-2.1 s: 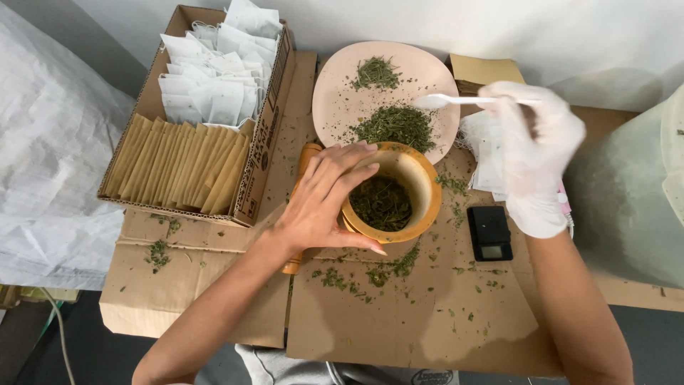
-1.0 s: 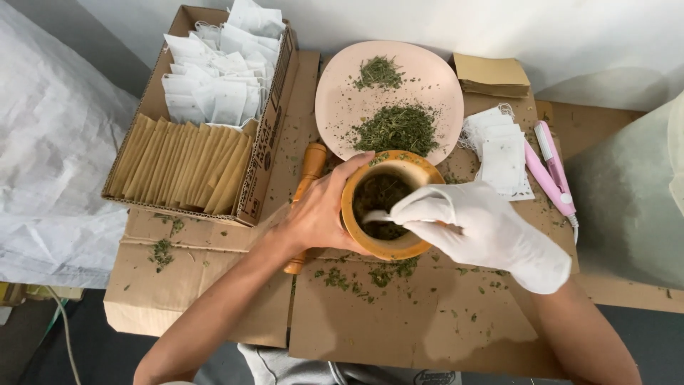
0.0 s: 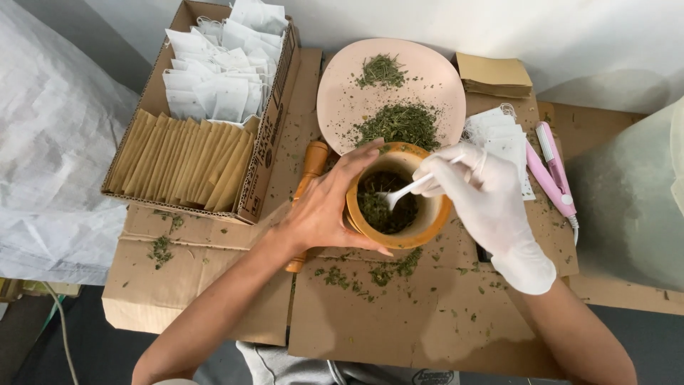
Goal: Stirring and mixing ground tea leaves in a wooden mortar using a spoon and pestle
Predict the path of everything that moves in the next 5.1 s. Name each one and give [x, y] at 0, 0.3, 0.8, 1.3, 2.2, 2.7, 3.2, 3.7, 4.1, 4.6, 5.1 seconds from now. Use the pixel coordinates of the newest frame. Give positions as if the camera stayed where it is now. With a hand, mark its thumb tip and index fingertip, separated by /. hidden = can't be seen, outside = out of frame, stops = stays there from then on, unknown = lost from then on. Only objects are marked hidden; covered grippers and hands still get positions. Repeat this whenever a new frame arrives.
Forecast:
white plastic spoon: [411, 186] [416, 172] [445, 148] [466, 108] [396, 210] [398, 194] [403, 191] [383, 201] [378, 208] [394, 184] [398, 181]
right hand: [427, 174]/[419, 170] [442, 146]/[437, 151] [474, 124]/[467, 129] [490, 104]/[487, 92] [423, 215]/[411, 211] [423, 204]/[413, 198] [418, 212]/[409, 202] [404, 212]/[393, 208] [405, 222]/[394, 216] [420, 195]/[411, 188] [419, 201]/[405, 191]

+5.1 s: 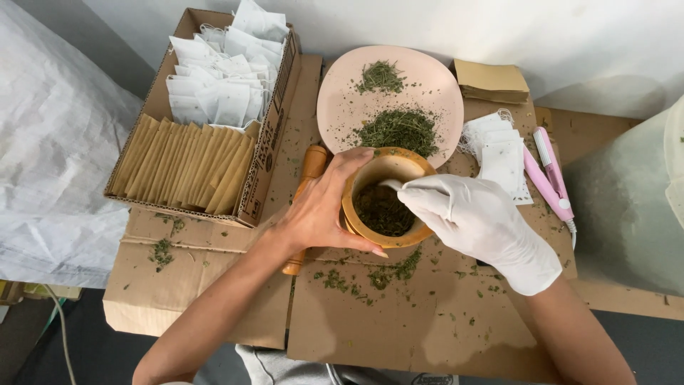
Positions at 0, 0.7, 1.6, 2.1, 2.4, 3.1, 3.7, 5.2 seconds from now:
white plastic spoon: [395, 185] [396, 193] [398, 206] [415, 186] [421, 174] [471, 116] [436, 166] [400, 190]
left hand: [383, 253]/[374, 153] [383, 252]/[374, 152] [382, 251]/[374, 158] [385, 262]/[386, 201] [388, 262]/[383, 209] [392, 254]/[382, 185] [384, 257]/[365, 150] [381, 258]/[361, 139]
right hand: [416, 205]/[402, 194] [412, 204]/[404, 200] [405, 193]/[398, 191] [440, 162]/[428, 157] [454, 150]/[438, 150] [505, 109]/[501, 104] [491, 153]/[463, 162] [427, 188]/[413, 186]

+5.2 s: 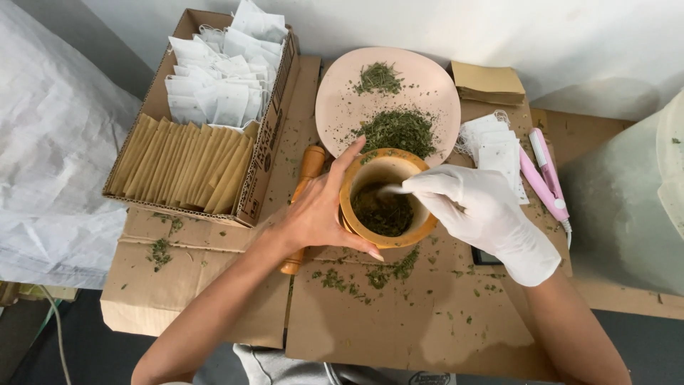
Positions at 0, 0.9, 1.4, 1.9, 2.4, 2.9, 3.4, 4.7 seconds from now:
white plastic spoon: [398, 189] [394, 194] [382, 183] [387, 181] [394, 188] hidden hidden [383, 195]
right hand: [424, 187]/[410, 185] [418, 192]/[406, 187] [406, 192]/[397, 180] [413, 193]/[397, 187] [407, 205]/[395, 198] [416, 208]/[387, 201] [357, 183]/[357, 182] [409, 205]/[391, 198]

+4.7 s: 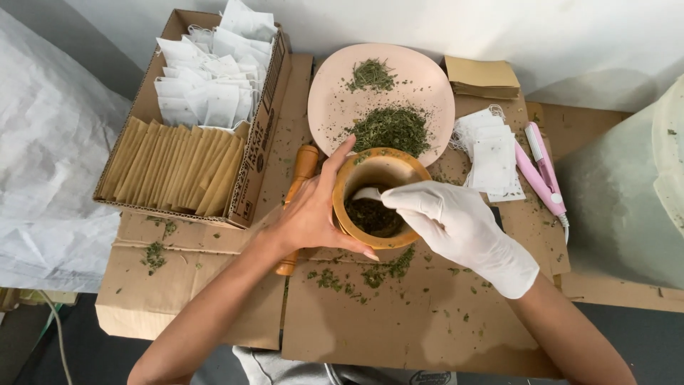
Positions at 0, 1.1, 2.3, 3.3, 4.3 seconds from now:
white plastic spoon: [374, 195] [389, 176] [468, 117] [381, 198] [382, 225]
left hand: [376, 259]/[353, 134] [374, 261]/[359, 138] [356, 246]/[368, 165] [372, 260]/[355, 145] [372, 259]/[357, 146]
right hand: [401, 204]/[382, 197] [401, 153]/[388, 153] [497, 103]/[488, 101] [410, 207]/[394, 198] [393, 215]/[387, 221]

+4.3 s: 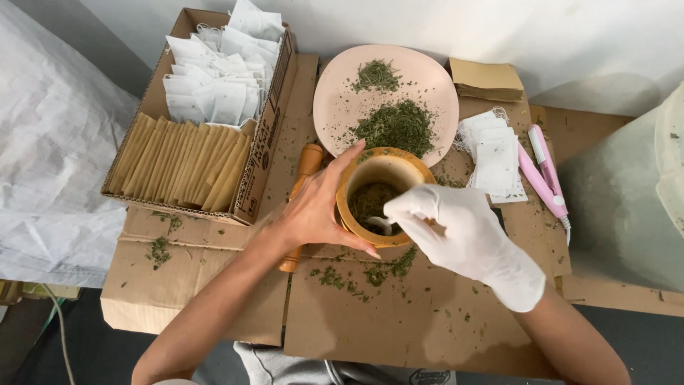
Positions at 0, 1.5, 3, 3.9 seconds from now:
white plastic spoon: [386, 222] [468, 116] [381, 185] [392, 186]
left hand: [375, 257]/[362, 145] [364, 244]/[363, 161] [375, 256]/[362, 146] [379, 250]/[358, 139]
right hand: [398, 213]/[391, 218] [500, 105]/[493, 101] [410, 206]/[392, 190] [412, 205]/[395, 193]

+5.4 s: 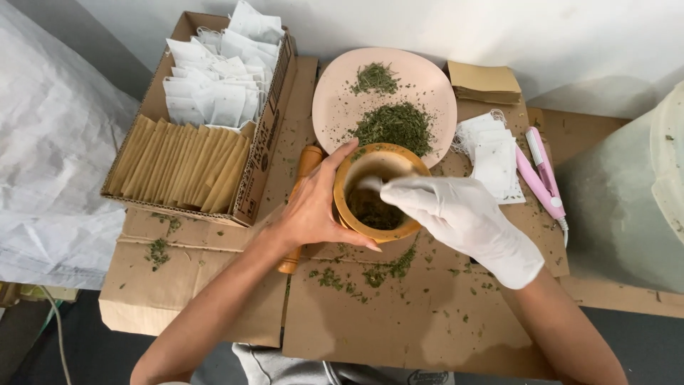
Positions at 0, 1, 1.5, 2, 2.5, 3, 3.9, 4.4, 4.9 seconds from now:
white plastic spoon: [375, 184] [385, 221] [393, 189] [408, 170] [460, 116] [439, 156] [377, 220] [361, 204] [381, 211]
left hand: [378, 250]/[357, 142] [378, 249]/[357, 142] [378, 248]/[358, 144] [368, 268]/[379, 180] [369, 251]/[363, 154] [375, 250]/[344, 135] [372, 253]/[359, 158] [375, 251]/[360, 155] [377, 252]/[359, 150]
right hand: [402, 205]/[380, 196] [405, 219]/[391, 218] [408, 169]/[396, 166] [442, 145]/[427, 142] [497, 103]/[490, 98] [496, 150]/[465, 150] [397, 225]/[386, 220] [393, 233]/[374, 225] [416, 229]/[395, 217]

